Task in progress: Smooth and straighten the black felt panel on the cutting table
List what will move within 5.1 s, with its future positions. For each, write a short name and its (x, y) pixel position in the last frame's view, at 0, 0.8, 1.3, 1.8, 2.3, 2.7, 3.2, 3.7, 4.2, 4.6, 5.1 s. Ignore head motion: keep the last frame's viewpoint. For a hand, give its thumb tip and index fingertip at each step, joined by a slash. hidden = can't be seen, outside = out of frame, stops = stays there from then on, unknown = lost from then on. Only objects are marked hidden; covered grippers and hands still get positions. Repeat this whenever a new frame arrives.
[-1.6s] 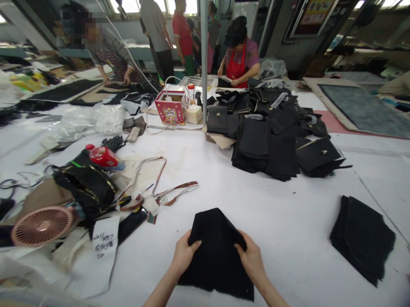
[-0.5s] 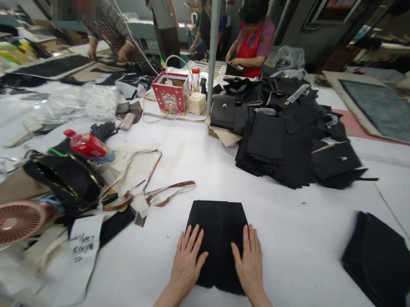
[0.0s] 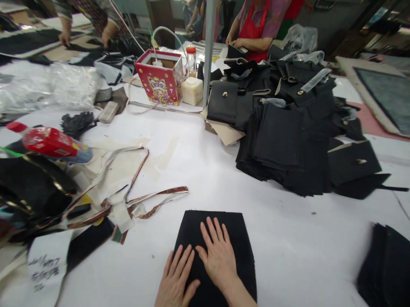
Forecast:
left hand: (194, 278)/(196, 254) (181, 209)/(184, 208) (184, 208)/(183, 207) (183, 208)/(183, 208) (183, 209)/(183, 208) (185, 209)/(184, 208) (187, 210)/(186, 207) (186, 210)/(186, 208) (181, 214)/(183, 206) (198, 296)/(197, 268) (206, 304)/(203, 272)
right hand: (198, 247)/(201, 224) (215, 211)/(195, 206) (210, 220)/(188, 216) (211, 219)/(191, 217) (178, 244)/(186, 219) (177, 251)/(185, 222) (179, 257)/(187, 228) (174, 252)/(182, 221) (208, 261)/(214, 236) (236, 297)/(251, 272) (234, 294)/(246, 267)

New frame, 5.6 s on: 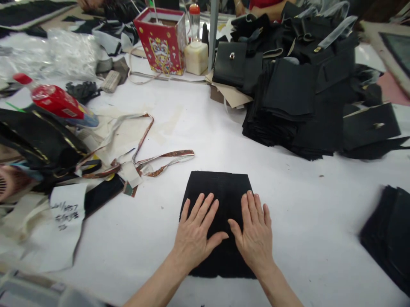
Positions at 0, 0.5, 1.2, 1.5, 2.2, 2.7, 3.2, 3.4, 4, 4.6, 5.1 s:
left hand: (220, 232)/(215, 203) (220, 228)/(220, 204) (202, 232)/(202, 209) (211, 215)/(209, 192) (212, 207)/(214, 187) (208, 203)/(210, 185) (199, 177)/(199, 171) (198, 177)/(199, 169) (199, 180)/(196, 174) (196, 176)/(190, 181) (196, 176)/(190, 180)
right hand: (229, 219)/(241, 199) (225, 220)/(232, 201) (268, 245)/(277, 227) (247, 215)/(256, 197) (223, 206)/(229, 186) (221, 200)/(224, 183) (252, 181)/(250, 177) (247, 181)/(246, 175) (246, 180)/(245, 177) (249, 182)/(251, 186) (249, 182)/(250, 185)

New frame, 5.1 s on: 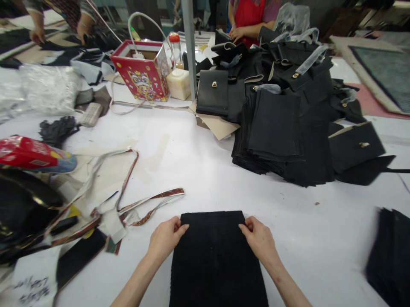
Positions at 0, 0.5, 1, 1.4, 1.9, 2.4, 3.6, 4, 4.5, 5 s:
black felt panel: (216, 260) (215, 258) (215, 258) (216, 258) (216, 259) (217, 259) (216, 282) (216, 277) stops
left hand: (186, 224)/(180, 230) (186, 225)/(184, 221) (187, 226)/(182, 225) (186, 226)/(181, 227) (187, 226)/(179, 229) (187, 225)/(178, 231) (183, 259)/(175, 238) (195, 288)/(192, 261) outside/(156, 288) (176, 299)/(167, 277)
right hand: (244, 225)/(246, 228) (244, 224)/(240, 221) (242, 223)/(240, 216) (241, 223)/(238, 216) (239, 226)/(242, 223) (240, 222)/(246, 230) (243, 235)/(249, 221) (218, 270)/(221, 248) outside/(259, 280) (260, 295)/(268, 274)

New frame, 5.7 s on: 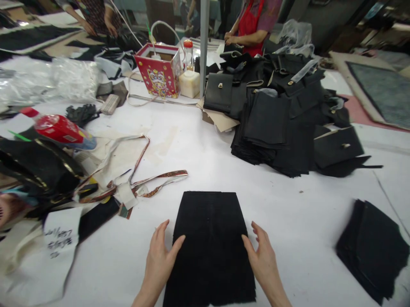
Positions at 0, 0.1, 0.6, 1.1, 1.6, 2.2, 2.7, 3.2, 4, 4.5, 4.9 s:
black felt panel: (210, 245) (210, 245) (210, 245) (212, 238) (211, 243) (210, 246) (210, 244) (211, 241) (207, 240) (209, 235) (220, 220)
left hand: (181, 235)/(170, 220) (182, 237)/(170, 219) (185, 228)/(173, 214) (186, 223)/(176, 216) (186, 241)/(180, 227) (184, 238)/(177, 220) (187, 223)/(185, 213) (188, 223)/(185, 216) (186, 218)/(181, 223) (187, 218)/(181, 222) (195, 220)/(195, 203)
right hand: (247, 236)/(252, 224) (250, 234)/(258, 220) (244, 227)/(249, 218) (238, 221)/(244, 218) (239, 236)/(242, 227) (240, 236)/(243, 227) (240, 222)/(238, 215) (238, 220)/(235, 217) (236, 216)/(237, 213) (237, 215)/(238, 212) (237, 217)/(241, 202)

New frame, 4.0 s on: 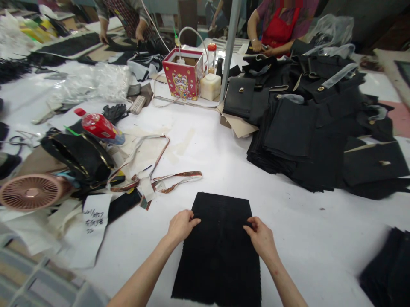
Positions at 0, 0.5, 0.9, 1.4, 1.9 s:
black felt panel: (219, 245) (222, 241) (235, 229) (235, 229) (230, 268)
left hand: (198, 219)/(193, 222) (199, 219)/(193, 222) (207, 223)/(207, 206) (218, 228)/(221, 212) (198, 222)/(188, 215)
right hand: (247, 225)/(248, 222) (247, 224)/(249, 221) (248, 226)/(254, 212) (232, 231)/(239, 214) (251, 231)/(259, 227)

